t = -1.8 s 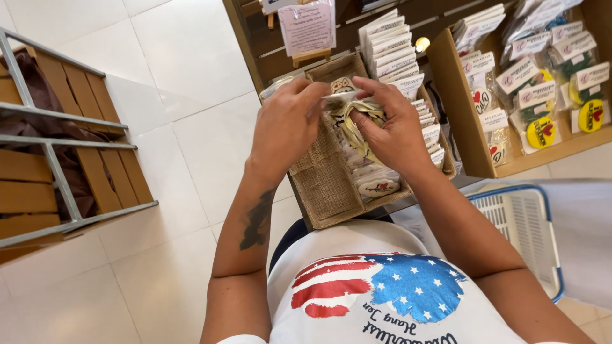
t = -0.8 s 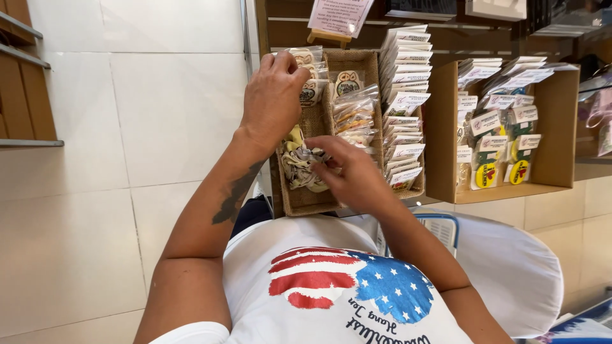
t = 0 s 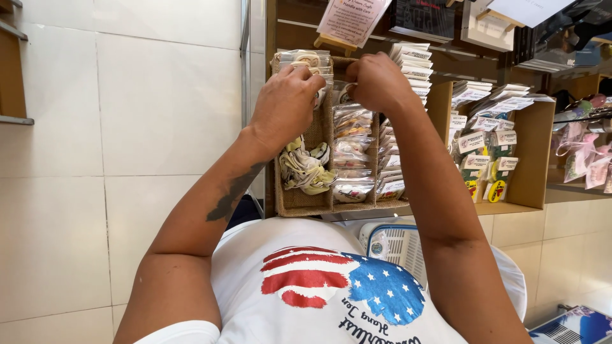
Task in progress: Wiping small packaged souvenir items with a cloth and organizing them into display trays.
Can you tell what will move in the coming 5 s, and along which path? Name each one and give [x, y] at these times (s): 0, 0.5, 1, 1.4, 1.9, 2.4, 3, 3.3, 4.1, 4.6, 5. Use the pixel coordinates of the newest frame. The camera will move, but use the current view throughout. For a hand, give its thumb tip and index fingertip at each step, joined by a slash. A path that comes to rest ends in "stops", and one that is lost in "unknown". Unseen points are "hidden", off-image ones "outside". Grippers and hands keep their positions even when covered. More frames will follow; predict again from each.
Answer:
yellow and white patterned cloth: [305, 167] [305, 167] [321, 171] [313, 181] stops
bagged CDO souvenir magnet: [346, 92] [311, 92] [302, 98] [312, 98] stops
bagged orange souvenir magnet: hidden hidden hidden hidden [355, 108] [358, 91] [308, 107] [315, 98] [365, 84] [355, 108] [356, 107]
left hand: [313, 95]/[319, 82] [283, 83]/[299, 72] [315, 175]/[311, 151] [331, 154]/[325, 152] [329, 97]/[333, 87] [346, 83]/[350, 73] [288, 101]/[290, 99] [297, 93]/[299, 89] [348, 75]/[351, 73] [352, 97]/[360, 79] [346, 105]/[363, 84]
right hand: [356, 92]/[349, 86] [326, 87]/[316, 80] [318, 96]/[304, 85] [337, 89]/[326, 78] [364, 102]/[363, 96] [376, 82]/[378, 84] [319, 109]/[311, 106] [325, 100]/[318, 88] [371, 84]/[363, 72] [360, 104]/[353, 103] [371, 114]/[354, 102]

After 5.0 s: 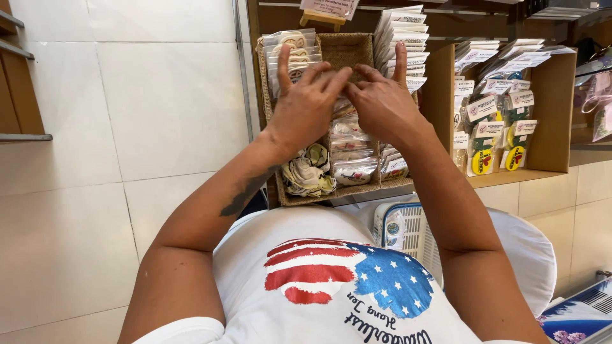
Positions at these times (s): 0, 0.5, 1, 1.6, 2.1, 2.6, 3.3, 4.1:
yellow and white patterned cloth: [308, 173] [308, 173] [298, 170] [381, 103] [357, 107] [330, 152] [339, 143] [374, 123]
bagged CDO souvenir magnet: [300, 86] [300, 86] [300, 86] [309, 88] [321, 48] [356, 40] [351, 42] [351, 42]
left hand: [334, 91]/[349, 67] [285, 68]/[290, 65] [288, 68]/[292, 67] [300, 90]/[303, 82] [304, 44]/[307, 30] [343, 36]/[355, 29] [314, 30]/[314, 22] [295, 74]/[295, 74]
right hand: [362, 97]/[343, 86] [356, 83]/[338, 74] [315, 189]/[290, 157] [390, 108]/[396, 78] [359, 126]/[364, 96] [341, 175]/[326, 143] [343, 164]/[341, 133] [383, 129]/[379, 120]

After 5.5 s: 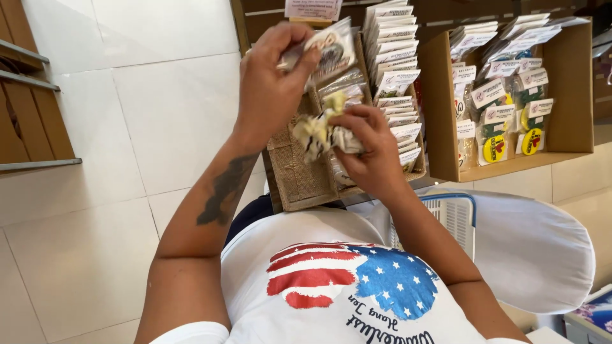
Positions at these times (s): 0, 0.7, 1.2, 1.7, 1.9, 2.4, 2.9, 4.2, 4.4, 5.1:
yellow and white patterned cloth: [325, 130] [314, 153] [338, 134] [349, 132] [357, 127] [365, 106] [320, 93] [390, 107] [391, 107] [349, 108]
bagged CDO souvenir magnet: [327, 54] [341, 49] [334, 48] [334, 48] [334, 48] [334, 48] [334, 48] hidden hidden hidden
bagged CDO souvenir magnet: hidden hidden [297, 81] [295, 86] [297, 88] [297, 89] [286, 97] [340, 54] stops
bagged CDO souvenir magnet: hidden hidden hidden hidden hidden [273, 63] [273, 63] [273, 63] [307, 102] [307, 100]
left hand: [314, 54]/[313, 43] [328, 42]/[332, 38] [289, 55]/[290, 49] [282, 81]/[283, 80] [284, 93]/[281, 88] [288, 85]/[286, 78] [305, 101]/[311, 86] [324, 53]/[328, 25] [311, 108]/[304, 78] [294, 101]/[299, 93]
right hand: [335, 147]/[330, 123] [327, 172]/[320, 148] [345, 151]/[344, 126] [354, 142]/[356, 119] [362, 130]/[368, 110] [371, 108]/[378, 94] [327, 103]/[325, 81] [391, 118]/[401, 90] [389, 109]/[402, 86] [346, 118]/[356, 87]

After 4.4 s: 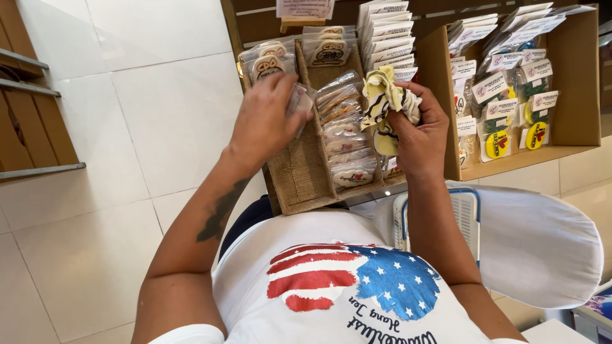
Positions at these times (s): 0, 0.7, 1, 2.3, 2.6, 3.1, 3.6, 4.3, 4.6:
yellow and white patterned cloth: [386, 105] [342, 108] [350, 86] [345, 124] [364, 116] [367, 119] [311, 115] [336, 130] [338, 136]
bagged CDO souvenir magnet: [299, 103] [298, 101] [303, 103] [329, 58] [330, 56] [330, 56] hidden hidden hidden
bagged CDO souvenir magnet: [267, 68] [267, 68] [267, 68] [267, 68] [267, 68] [277, 77] [301, 81] [331, 50] [338, 60]
left hand: [306, 108]/[298, 78] [287, 103]/[292, 93] [293, 103]/[296, 84] [312, 56]/[315, 31] [267, 64]/[267, 45] [262, 74]/[261, 68] [297, 101]/[284, 90] [315, 59]/[312, 51] [320, 64]/[325, 57]
right hand: [384, 108]/[397, 84] [340, 118]/[349, 87] [354, 98]/[358, 70] [359, 138]/[355, 110] [368, 124]/[372, 99] [369, 120]/[373, 96] [311, 131]/[321, 99] [349, 146]/[340, 119] [352, 152]/[344, 124]

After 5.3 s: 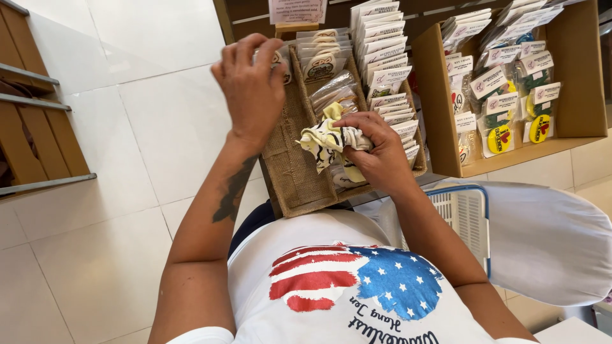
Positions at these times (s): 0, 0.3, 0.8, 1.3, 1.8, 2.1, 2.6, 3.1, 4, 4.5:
yellow and white patterned cloth: [332, 138] [326, 138] [334, 124] [323, 106] [324, 86] [404, 81] [379, 103] [349, 129] [339, 83] [401, 93]
bagged CDO souvenir magnet: [281, 65] [281, 65] [277, 77] [281, 77] [292, 92] [320, 64] [332, 68] [327, 72] hidden hidden
bagged CDO souvenir magnet: hidden hidden [259, 65] [259, 65] [259, 65] [259, 65] [259, 65] [259, 65] [300, 101] [330, 71]
left hand: [281, 59]/[281, 43] [260, 68]/[259, 53] [269, 77]/[266, 77] [274, 77]/[271, 76] [297, 99]/[305, 75] [312, 61]/[314, 52] [327, 61]/[325, 57] [260, 58]/[253, 48] [307, 93]/[307, 72] [324, 70]/[332, 60]
right hand: [343, 151]/[336, 126] [340, 151]/[330, 125] [342, 139]/[338, 112] [331, 123]/[331, 92] [338, 113]/[332, 82] [402, 84]/[412, 64] [378, 112]/[386, 88] [355, 141]/[354, 114] [355, 98]/[353, 67] [400, 102]/[411, 77]

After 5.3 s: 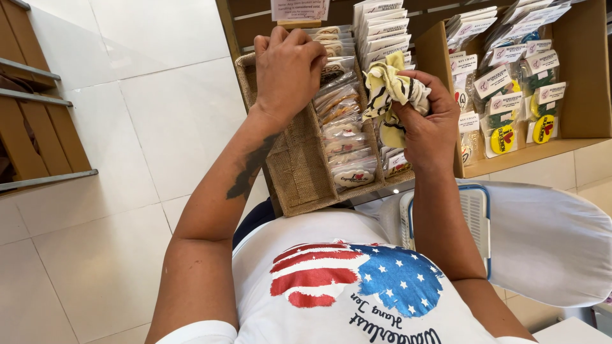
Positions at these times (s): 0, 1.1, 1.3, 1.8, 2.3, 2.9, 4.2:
yellow and white patterned cloth: [392, 94] [388, 100] [389, 100] [388, 95] [350, 117] [344, 118] [419, 129]
left hand: [322, 54]/[319, 52] [323, 57]/[326, 54] [316, 66]/[330, 54] [323, 71]/[328, 49] [318, 92]/[321, 87] [313, 86]/[312, 68] [371, 176]/[366, 132]
right hand: [393, 103]/[403, 76] [389, 112]/[398, 84] [390, 112]/[398, 85] [388, 105]/[397, 76] [363, 131]/[357, 105] [359, 139]/[352, 112] [421, 151]/[423, 122]

